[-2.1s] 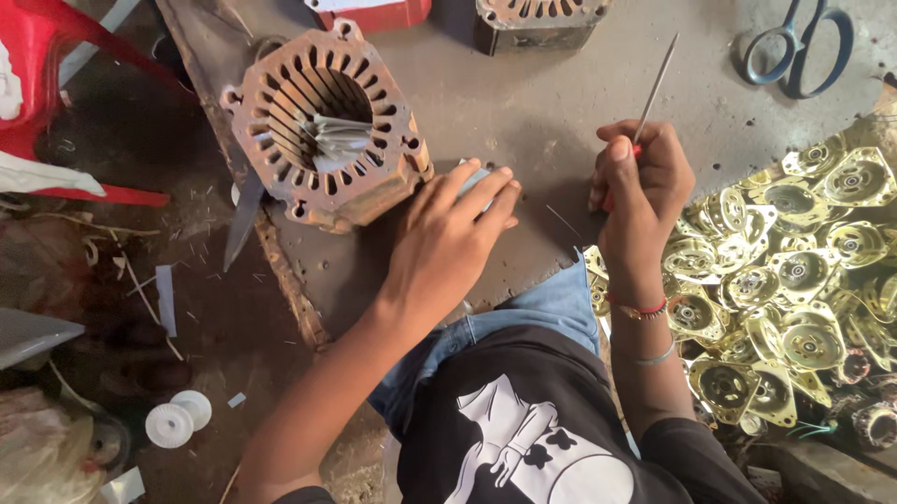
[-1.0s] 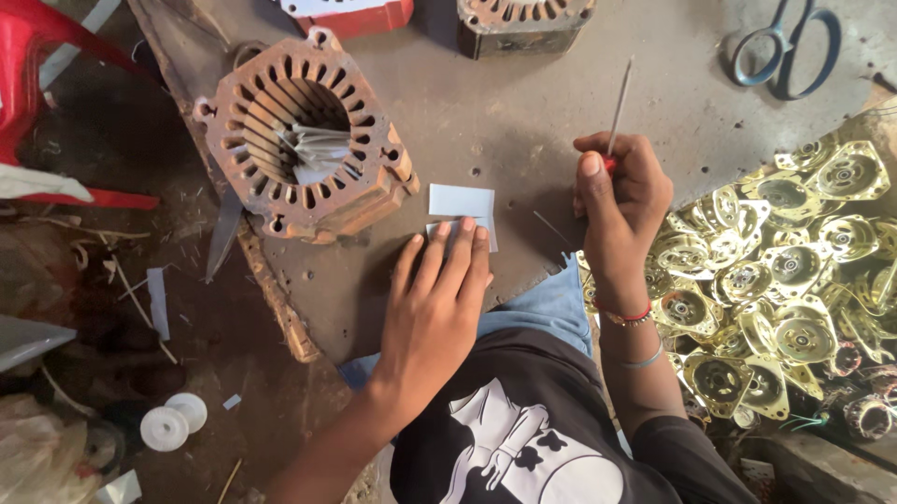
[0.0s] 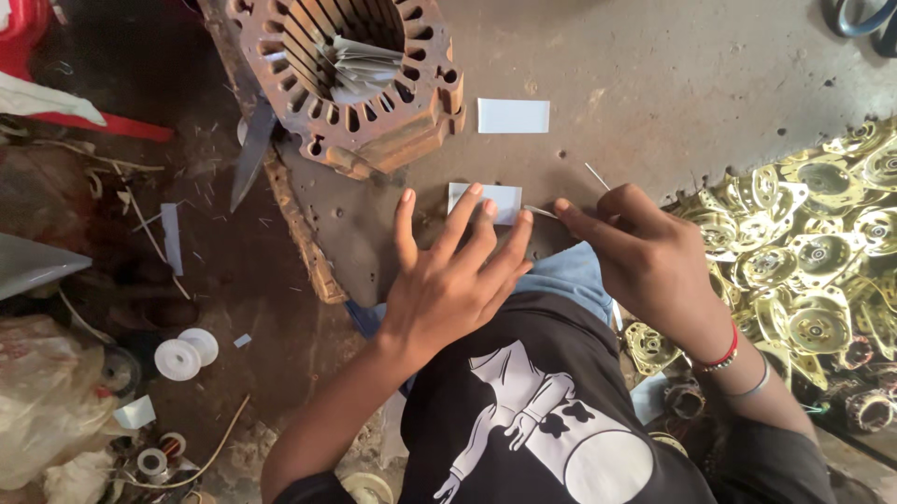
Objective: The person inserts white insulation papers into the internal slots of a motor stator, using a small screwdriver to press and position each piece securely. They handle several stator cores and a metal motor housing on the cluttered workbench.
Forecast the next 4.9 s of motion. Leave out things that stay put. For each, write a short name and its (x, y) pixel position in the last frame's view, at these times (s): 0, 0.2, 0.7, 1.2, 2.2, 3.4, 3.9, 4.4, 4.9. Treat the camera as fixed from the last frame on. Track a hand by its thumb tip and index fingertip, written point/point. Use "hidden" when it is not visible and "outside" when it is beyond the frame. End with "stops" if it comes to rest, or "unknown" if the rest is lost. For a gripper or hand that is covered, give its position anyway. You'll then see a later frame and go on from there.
red-handled screwdriver: (563, 218) (555, 215) (542, 189) (540, 189) (567, 183) (544, 204) (533, 209) (539, 195) (543, 197)
white insulation paper piece: (485, 203) (485, 199) (483, 191) (441, 179) (492, 203) (483, 217) (481, 215) (480, 242) (502, 216)
left hand: (519, 260)/(520, 217) (506, 248)/(513, 210) (514, 249)/(510, 198) (517, 205)/(514, 190) (507, 231)/(524, 216) (503, 216)/(497, 203) (507, 257)/(508, 235) (487, 285)/(518, 261) (498, 254)/(521, 225)
right hand: (602, 236)/(558, 205) (606, 240)/(550, 205) (594, 229)/(540, 183) (593, 230)/(542, 182) (600, 212)/(576, 173) (589, 224)/(549, 190) (584, 243)/(534, 205) (599, 241)/(547, 189) (593, 241)/(547, 191)

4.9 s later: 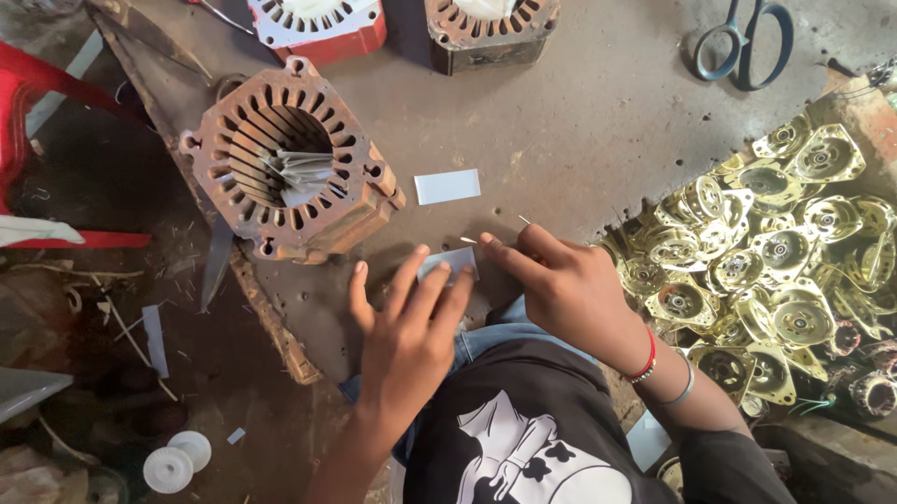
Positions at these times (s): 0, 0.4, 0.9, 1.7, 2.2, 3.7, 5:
red-handled screwdriver: (479, 244) (475, 249) (478, 276) (482, 256) (500, 255) (594, 191) (594, 207)
white insulation paper piece: (448, 266) (444, 274) (441, 278) (435, 275) (427, 268) (248, 177) (286, 180)
white insulation paper piece: (447, 186) (447, 186) (447, 186) (447, 186) (447, 186) (447, 186) (423, 270)
left hand: (452, 300)/(466, 271) (480, 309)/(479, 278) (461, 312)/(465, 283) (450, 294)/(468, 268) (465, 295)/(459, 255) (316, 177)/(311, 183) (470, 289)/(461, 264)
right hand: (532, 274)/(480, 238) (530, 278)/(477, 245) (528, 288)/(475, 263) (539, 279)/(480, 253) (525, 277)/(479, 255) (608, 203)/(595, 178) (607, 207)/(591, 184)

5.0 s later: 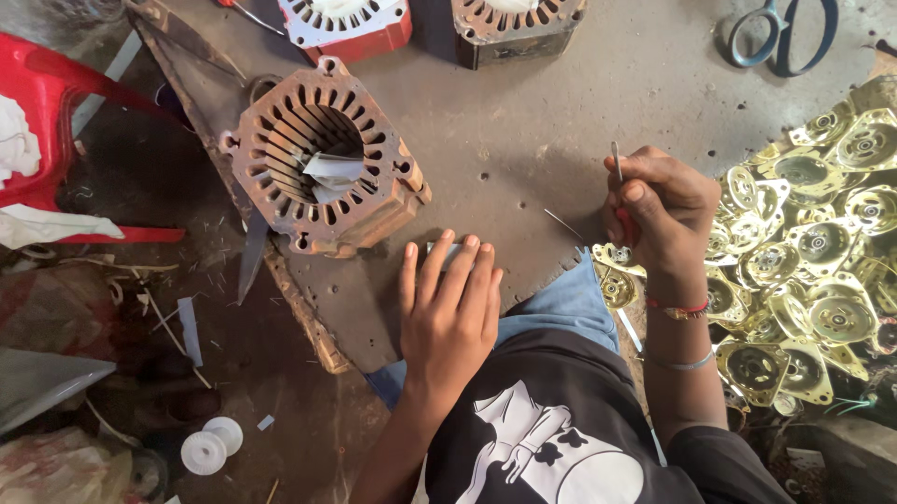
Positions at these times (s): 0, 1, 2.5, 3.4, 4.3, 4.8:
red-handled screwdriver: (619, 189) (614, 170) (505, 273) (583, 214) (510, 245) (507, 232)
white insulation paper piece: (448, 255) (458, 254) (450, 262) (464, 236) (471, 247) (462, 248)
left hand: (495, 273)/(486, 248) (500, 269)/(483, 250) (488, 288)/(480, 251) (460, 262)/(461, 241) (473, 275)/(480, 247) (476, 267)/(479, 247)
right hand: (632, 188)/(617, 166) (618, 163)/(605, 149) (544, 286)/(515, 269) (592, 213)/(582, 196) (568, 264)/(505, 233) (560, 260)/(503, 226)

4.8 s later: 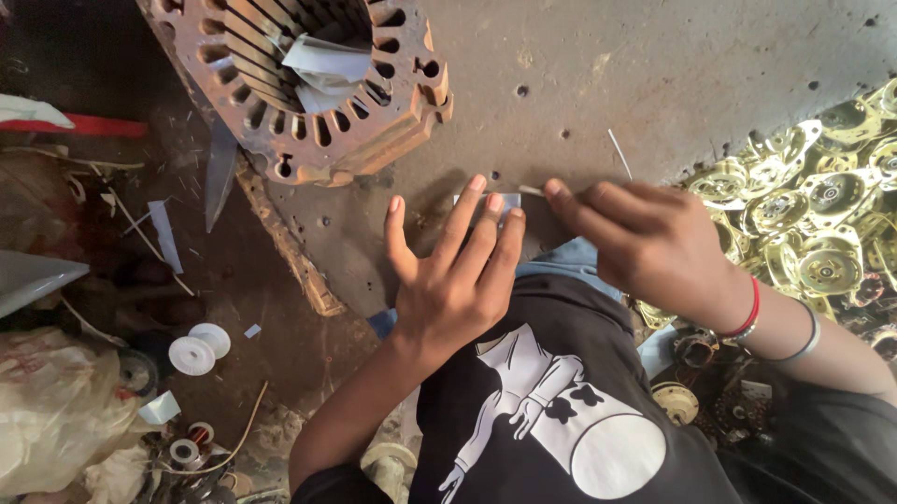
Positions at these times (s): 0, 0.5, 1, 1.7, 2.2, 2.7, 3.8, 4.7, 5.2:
red-handled screwdriver: (547, 195) (558, 202) (551, 215) (749, 96) (750, 106) (747, 112) (794, 154) (789, 209) (591, 249)
tall rusty stator core: (314, 67) (314, 67) (314, 67) (314, 67) (314, 67) (369, 74) (312, 78) (850, 0) (856, 7)
white insulation paper piece: (488, 204) (476, 206) (487, 209) (348, 28) hidden hidden hidden hidden hidden
left hand: (504, 232)/(512, 208) (499, 223)/(514, 192) (518, 250)/(516, 201) (318, 89)/(325, 64) (365, 55)/(359, 54) (394, 48)/(367, 83) (194, 100)/(203, 10) outside (643, 259)/(675, 201)
right hand: (601, 234)/(546, 188) (584, 220)/(546, 197) (610, 223)/(558, 210) (785, 76)/(759, 66) (781, 88)/(749, 80) (775, 95)/(744, 83) (842, 154)/(802, 132) (861, 226)/(820, 188) (593, 233)/(600, 220)

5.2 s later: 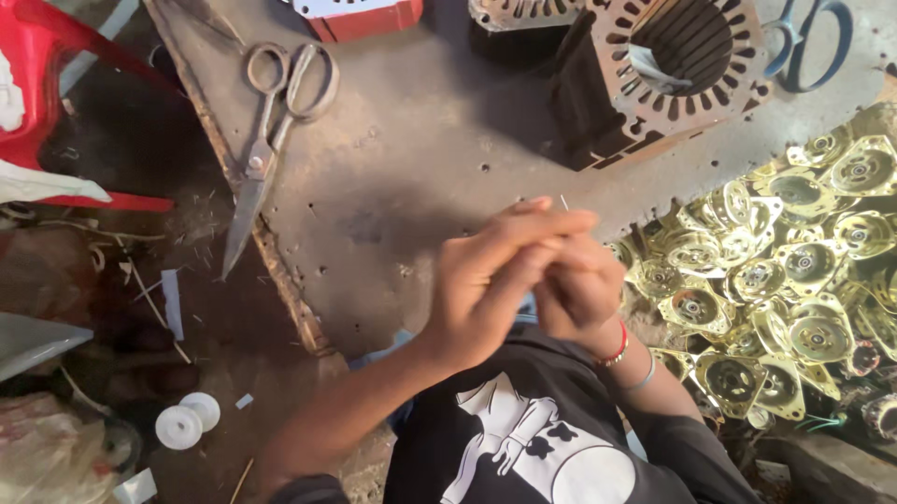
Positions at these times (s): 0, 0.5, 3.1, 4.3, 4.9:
red-handled screwdriver: (532, 261) (389, 297) (382, 300) (385, 287) (387, 297)
left hand: (551, 247)/(574, 206) (287, 267)/(342, 269) (286, 266)/(340, 269) (297, 252)/(347, 256) (300, 269)/(360, 269)
right hand: (539, 252)/(542, 240) (590, 189)/(766, 147) unknown

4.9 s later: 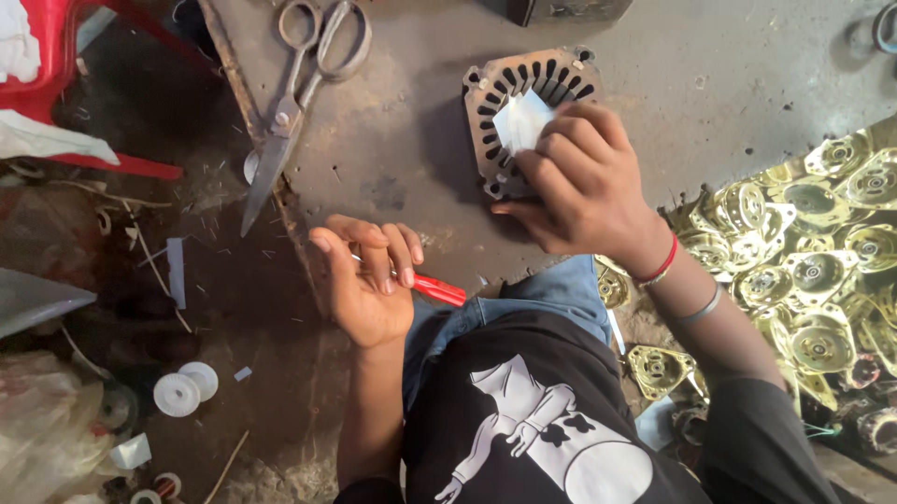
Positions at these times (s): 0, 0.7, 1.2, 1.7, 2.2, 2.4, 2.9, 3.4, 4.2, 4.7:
red-handled screwdriver: (401, 276) (726, 87) (664, 47) (645, 24) (645, 24) (645, 24) (645, 24) (645, 24) (634, 27) (636, 37)
short gray stator core: (535, 123) (525, 111) (526, 48) (553, 17) (511, 19) (404, 46) (354, 119) (335, 114) (328, 126) (328, 126)
stack of white insulation papers: (523, 123) (521, 118) (518, 115) (515, 110) (487, 100) (488, 76) (492, 78) (489, 41) stops
left hand: (312, 244)/(373, 246) (563, 196)/(534, 154) (578, 93)/(524, 69) (580, 6)/(502, 24) outside (438, 8)/(387, 52) (427, 179)/(360, 174) (407, 181)/(340, 163) (497, 85)/(502, 48) (518, 169)/(504, 144)
right hand: (501, 205)/(525, 163) (695, 105)/(681, 107) (650, 70)/(664, 56) (551, 149)/(550, 112) (475, 160)/(467, 99) (477, 155)/(470, 91) (478, 137)/(473, 73) (486, 95)/(480, 24) (640, 40)/(633, 15) (639, 43)/(635, 11)

